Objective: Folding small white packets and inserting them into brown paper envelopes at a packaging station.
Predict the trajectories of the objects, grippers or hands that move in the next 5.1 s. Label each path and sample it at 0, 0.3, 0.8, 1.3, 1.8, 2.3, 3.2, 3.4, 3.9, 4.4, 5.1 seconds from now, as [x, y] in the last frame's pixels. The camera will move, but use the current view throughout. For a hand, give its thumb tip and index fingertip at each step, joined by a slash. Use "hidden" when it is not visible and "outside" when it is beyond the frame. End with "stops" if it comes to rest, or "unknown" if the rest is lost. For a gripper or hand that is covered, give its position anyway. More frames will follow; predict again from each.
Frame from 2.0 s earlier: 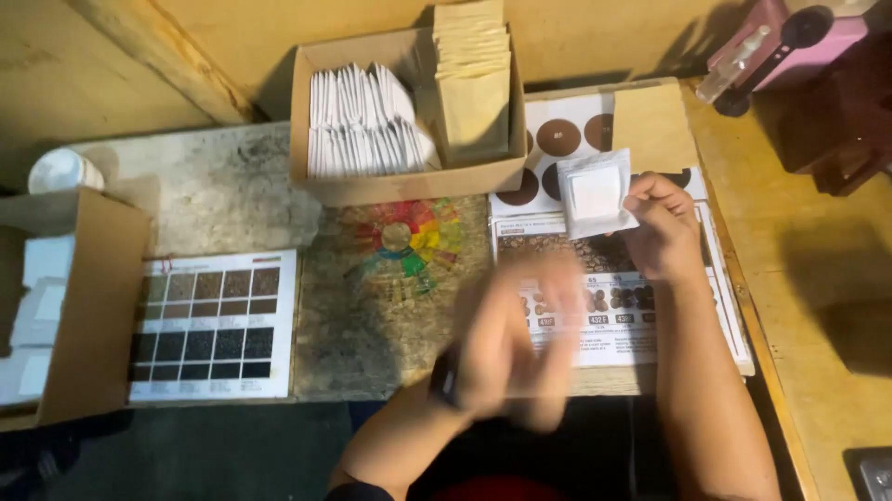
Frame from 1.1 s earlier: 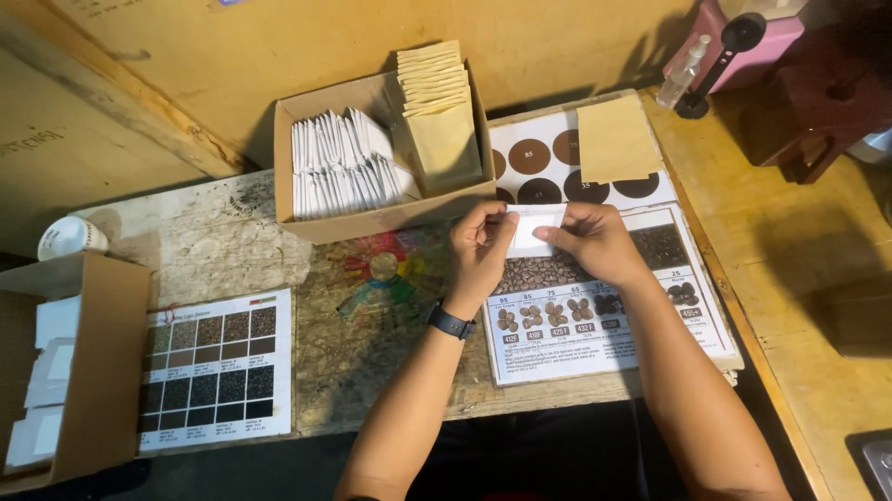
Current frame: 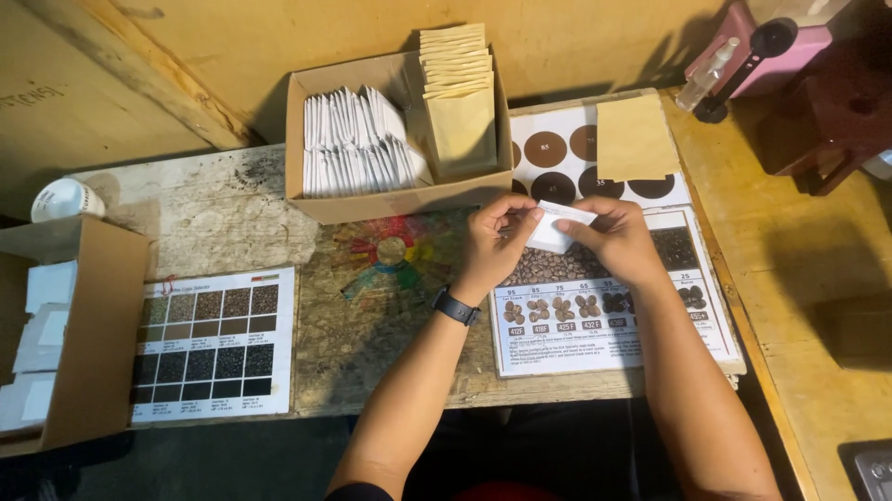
small white filter packet: [560, 227] [567, 211] [574, 204] [571, 203] [560, 222] [582, 211] [558, 232] [574, 217] [563, 225] [571, 220] [577, 217]
left hand: [540, 211]/[536, 204] [541, 210]/[536, 202] [539, 207]/[535, 202] [548, 216]/[542, 217] [538, 219]/[533, 222] [552, 230]/[549, 225] [546, 219]/[540, 215] [553, 227]/[546, 222] [541, 221]/[540, 216] stops
right hand: [552, 227]/[555, 220] [556, 223]/[557, 209] [550, 225]/[555, 209] [555, 216]/[561, 204] [545, 235]/[544, 222] [567, 210]/[572, 199] [543, 238]/[545, 228] [560, 216]/[563, 209] [550, 227]/[552, 217] [557, 220]/[559, 211] [558, 216]/[561, 209]

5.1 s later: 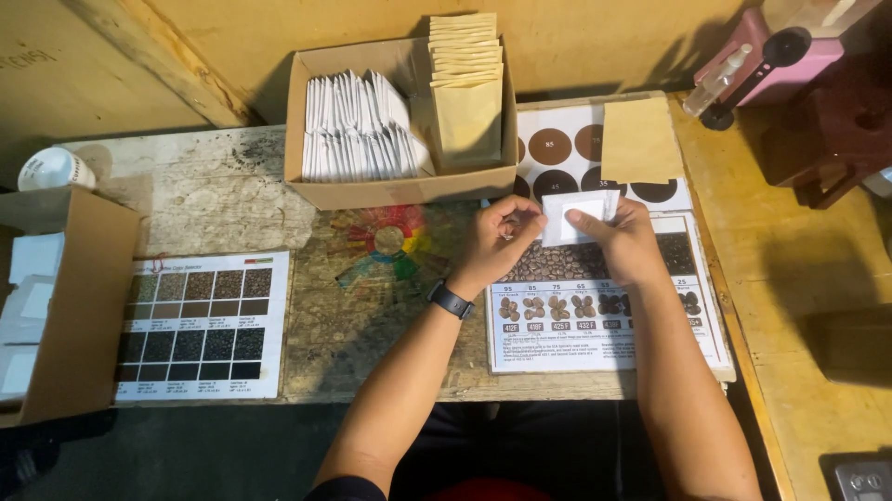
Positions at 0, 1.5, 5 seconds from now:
left hand: [546, 221]/[545, 215] [555, 240]/[547, 231] [548, 239]/[540, 233]
right hand: [559, 215]/[562, 208] [574, 206]/[582, 199] unknown

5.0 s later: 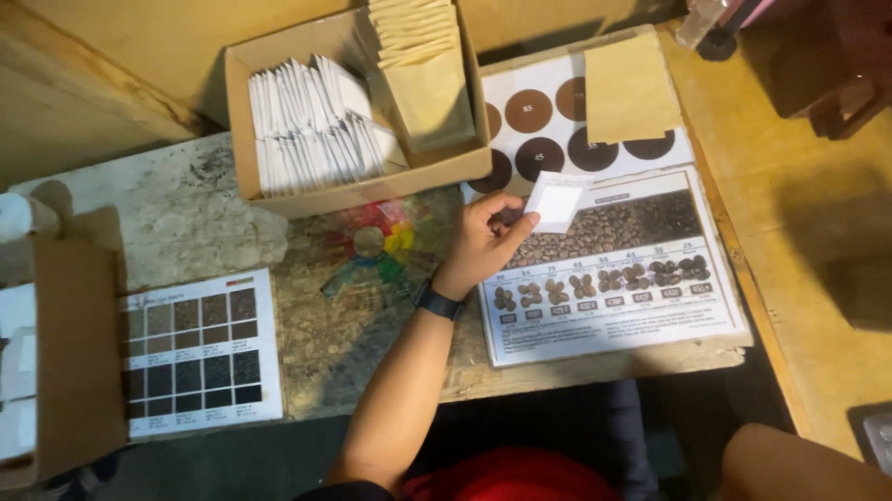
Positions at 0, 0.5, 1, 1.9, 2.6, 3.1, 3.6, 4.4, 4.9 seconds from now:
small white filter packet: [556, 203] [558, 202] [556, 198] [541, 211] [534, 235] [567, 201] [555, 212] [559, 209] [546, 221]

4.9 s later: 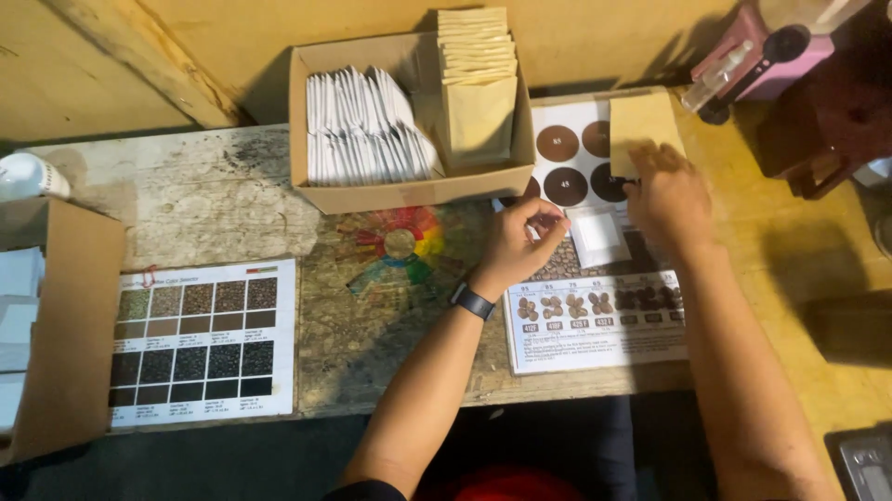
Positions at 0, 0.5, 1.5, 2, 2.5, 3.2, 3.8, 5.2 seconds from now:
brown paper envelope: [645, 134] [645, 136] [590, 254] [595, 257] [593, 254] [596, 264] stops
left hand: [567, 223]/[563, 223] [562, 219]/[560, 220] [599, 282]/[608, 207] [598, 294]/[610, 213] [599, 281]/[602, 205] [581, 283]/[607, 206] [582, 278]/[610, 209] [599, 294]/[601, 225]
right hand: [631, 185]/[631, 145] [678, 150]/[670, 141] [590, 242]/[592, 241] [607, 252]/[610, 251] [605, 260]/[612, 249] [619, 278]/[624, 260] [620, 274]/[616, 262] [557, 306]/[602, 312]

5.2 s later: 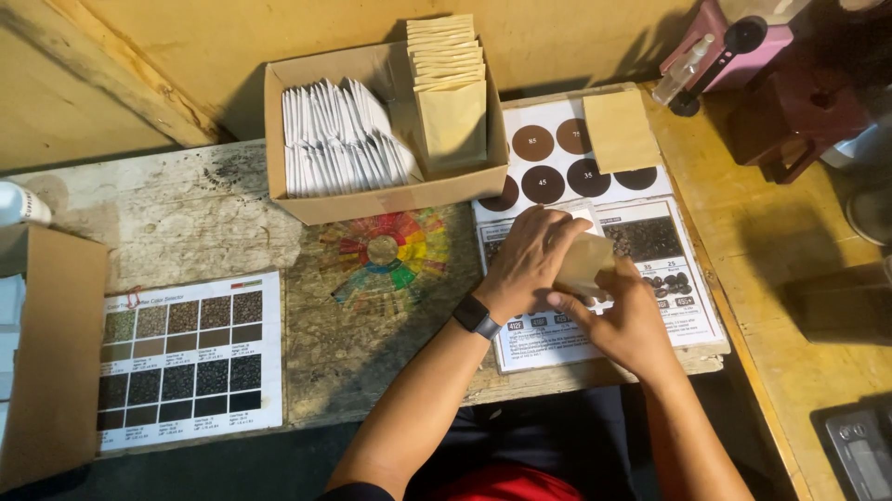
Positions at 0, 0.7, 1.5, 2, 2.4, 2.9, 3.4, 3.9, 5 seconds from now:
small white filter packet: [584, 220] [584, 220] [584, 220] [599, 236] [625, 249] [651, 271] [650, 275] [650, 287] [640, 279]
brown paper envelope: [583, 262] [582, 258] [564, 233] [555, 226] [560, 229] [562, 243] [561, 244] [572, 259] [573, 267]
left hand: [583, 289]/[581, 222] [576, 271]/[582, 222] [558, 247]/[553, 201] [557, 239]/[539, 192] [555, 249]/[552, 199] [558, 271]/[561, 212] [557, 273]/[564, 215] [561, 283]/[582, 224] [561, 294]/[583, 231]
right hand: [540, 303]/[584, 307] [545, 279]/[574, 281] [615, 245]/[622, 233] [581, 253]/[601, 209] [601, 264]/[622, 235] [651, 270]/[641, 248] [620, 268]/[636, 241] [626, 261]/[637, 246] [610, 264]/[614, 233]

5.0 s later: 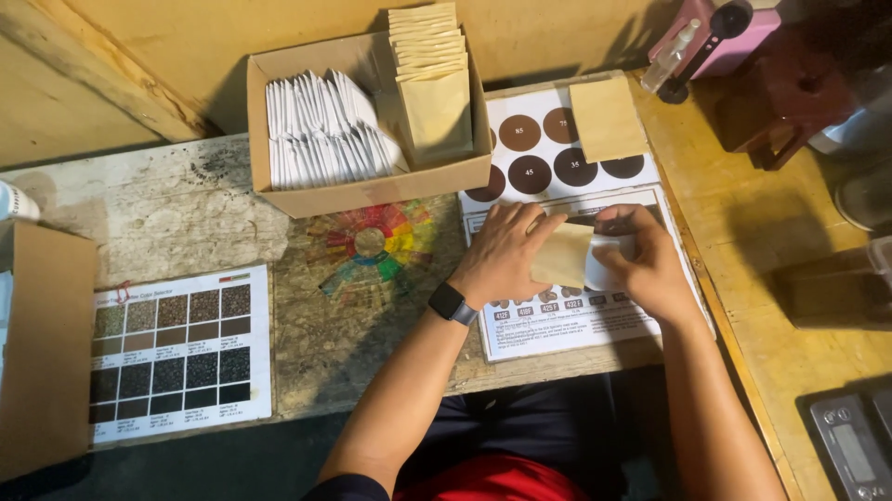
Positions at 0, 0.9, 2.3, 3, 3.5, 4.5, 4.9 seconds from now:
small white filter packet: [605, 262] [600, 242] [579, 266] [558, 237] [550, 233] [559, 214] [559, 195]
brown paper envelope: [556, 255] [553, 241] [536, 247] [514, 232] [491, 216] [497, 205] [496, 198]
left hand: [546, 283]/[566, 219] [548, 273]/[559, 205] [542, 260]/[548, 236] [507, 238]/[513, 221] [494, 211]/[482, 159] [497, 195]/[486, 168] [500, 191]/[487, 167]
right hand: [593, 251]/[597, 220] [589, 244]/[617, 231] [572, 272]/[556, 269] [535, 244]/[520, 239] [542, 233]/[520, 217] [558, 215]/[559, 206] [566, 205]/[564, 200]

